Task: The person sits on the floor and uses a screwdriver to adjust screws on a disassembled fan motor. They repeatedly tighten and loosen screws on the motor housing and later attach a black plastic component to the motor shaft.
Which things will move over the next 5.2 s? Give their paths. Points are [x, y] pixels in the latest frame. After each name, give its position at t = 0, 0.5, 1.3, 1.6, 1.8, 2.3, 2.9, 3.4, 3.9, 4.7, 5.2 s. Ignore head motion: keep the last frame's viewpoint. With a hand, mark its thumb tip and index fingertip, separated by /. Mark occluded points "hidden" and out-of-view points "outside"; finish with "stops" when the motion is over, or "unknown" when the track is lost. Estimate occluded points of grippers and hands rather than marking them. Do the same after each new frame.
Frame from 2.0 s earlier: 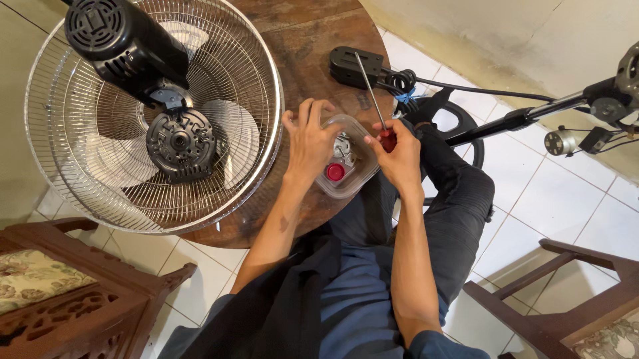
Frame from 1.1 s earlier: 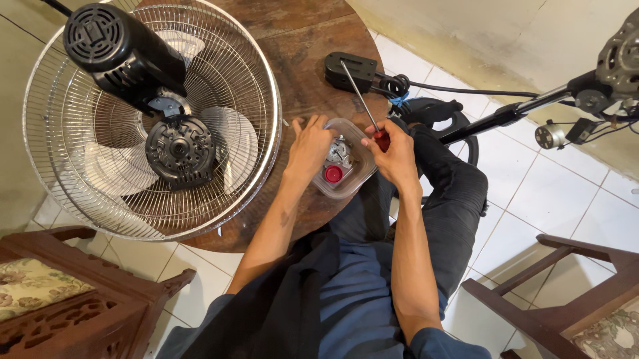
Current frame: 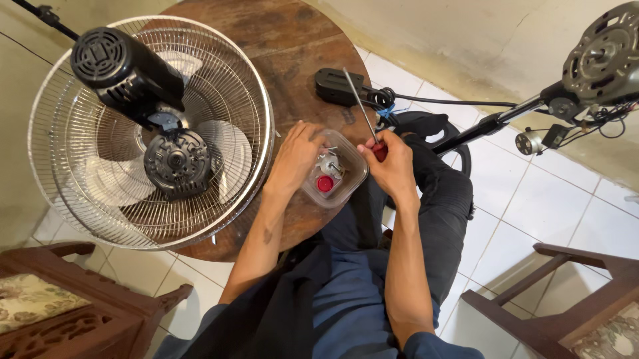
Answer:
red-handled screwdriver: [369, 125] [428, 124] [591, 116] [621, 109] [624, 101] [603, 98] [576, 107] [579, 108] [581, 106] [507, 144] [509, 146]
left hand: [325, 151]/[326, 142] [395, 141]/[399, 132] [551, 106]/[556, 104] [561, 100]/[565, 96] [556, 95]/[561, 93] [537, 95]/[541, 91] [530, 100]/[534, 101] [531, 98]/[533, 97] [546, 103]/[553, 94] [466, 141]/[469, 139] [482, 144]/[488, 140]
right hand: [360, 147]/[371, 146] [401, 139]/[401, 141] [559, 119]/[545, 119] [581, 111]/[577, 106] [573, 104]/[569, 102] [559, 101]/[551, 104] [549, 108]/[547, 110] [555, 109]/[561, 110] [560, 108]/[532, 121] [480, 148]/[482, 152] [482, 154]/[488, 158]

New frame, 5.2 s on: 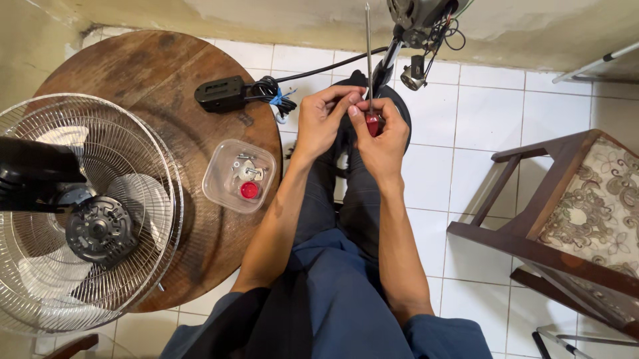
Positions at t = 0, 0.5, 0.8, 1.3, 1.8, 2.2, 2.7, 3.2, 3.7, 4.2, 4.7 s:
red-handled screwdriver: [370, 90] [353, 102] [314, 112] [252, 128] [239, 134] [241, 131] [241, 142] [255, 126] [320, 85] [450, 46] [503, 33]
small metal screw: hidden hidden hidden hidden hidden hidden hidden [252, 152] [300, 109] [413, 66] [465, 42]
left hand: [355, 96]/[360, 90] [337, 113]/[343, 93] [304, 121]/[307, 100] [243, 149]/[239, 139] [234, 169]/[239, 166] [243, 169]/[245, 172] [237, 167]/[243, 154] [241, 170]/[241, 151] [289, 105]/[293, 99] [407, 63]/[413, 52] [458, 41]/[466, 33]
right hand: [351, 107]/[360, 108] [342, 117]/[346, 109] [305, 126]/[307, 116] [252, 146]/[254, 139] [247, 152]/[250, 144] [249, 148]/[251, 141] [243, 160]/[249, 150] [255, 145]/[262, 145] [304, 106]/[308, 107] [419, 59]/[416, 64] [467, 49]/[466, 48]

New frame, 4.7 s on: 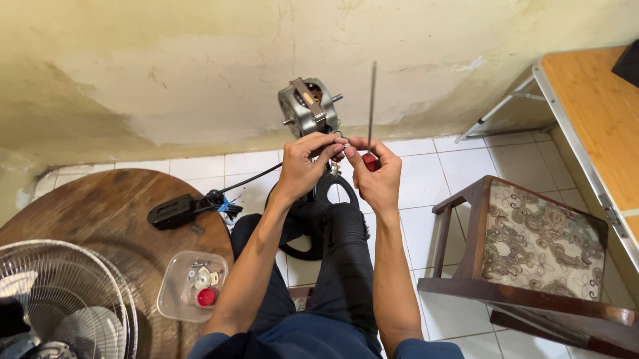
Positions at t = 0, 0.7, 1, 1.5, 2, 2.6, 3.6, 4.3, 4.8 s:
red-handled screwdriver: [370, 134] [393, 134] [405, 135] [412, 136] [408, 137] [344, 133] [339, 112] [331, 118] [338, 120]
small metal screw: [345, 145] [369, 142] [380, 145] [383, 143] [367, 137] [307, 126] [306, 122] [309, 115] hidden
left hand: [339, 145]/[343, 139] [362, 141]/[366, 134] [373, 142]/[377, 137] [378, 142]/[380, 138] [328, 101]/[329, 103] [297, 71]/[298, 80] [290, 115]/[289, 106] stops
right hand: [348, 148]/[350, 147] [376, 135]/[370, 147] [388, 138]/[381, 148] [383, 148]/[386, 147] [370, 140]/[372, 136] [313, 133]/[313, 135] [311, 122]/[315, 118] [313, 118]/[315, 115] [316, 119]/[320, 119]

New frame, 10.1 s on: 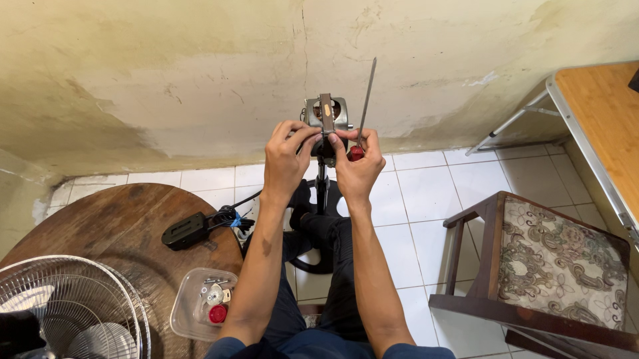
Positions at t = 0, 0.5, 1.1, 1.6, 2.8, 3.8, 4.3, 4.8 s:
red-handled screwdriver: [361, 127] [362, 128] [359, 128] [347, 131] [345, 182] [348, 179] [340, 181] [350, 191]
left hand: [318, 137]/[316, 128] [318, 141]/[316, 132] [314, 144]/[314, 139] [323, 154]/[308, 124] [302, 134]/[298, 119] stops
right hand: [333, 134]/[347, 138] [333, 133]/[347, 138] [331, 135]/[346, 141] [325, 139]/[335, 143] [346, 185]/[349, 182] [349, 181]/[355, 184] [334, 176]/[341, 179] [341, 169]/[337, 179]

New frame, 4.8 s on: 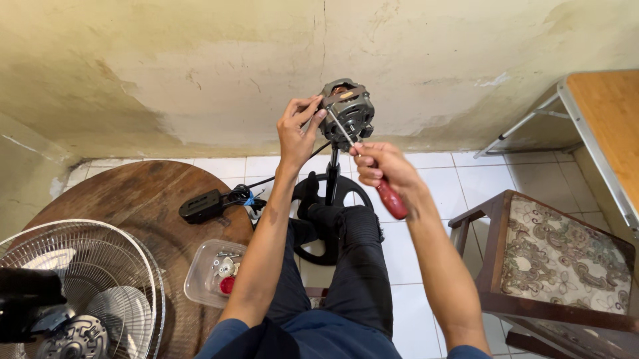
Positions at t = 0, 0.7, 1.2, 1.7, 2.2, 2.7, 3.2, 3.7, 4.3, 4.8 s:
red-handled screwdriver: [366, 166] [353, 169] [361, 169] [348, 167] [351, 164] [356, 162] [347, 171] [357, 167] [360, 158] [368, 159]
left hand: [323, 111]/[322, 97] [338, 130]/[321, 94] [334, 128]/[320, 95] [333, 126]/[327, 92] [334, 124]/[323, 92] [334, 125]/[332, 99] [331, 124]/[336, 117] [337, 121]/[324, 104] [336, 124]/[328, 92] [340, 125]/[330, 93]
right hand: [359, 145]/[355, 154] [343, 146]/[343, 153] [346, 137]/[338, 143] [335, 128]/[341, 135] [330, 122]/[329, 138] [335, 121]/[343, 138] [335, 130]/[339, 140] [354, 179]/[360, 170] [356, 164]/[360, 169] [365, 159]/[367, 179]

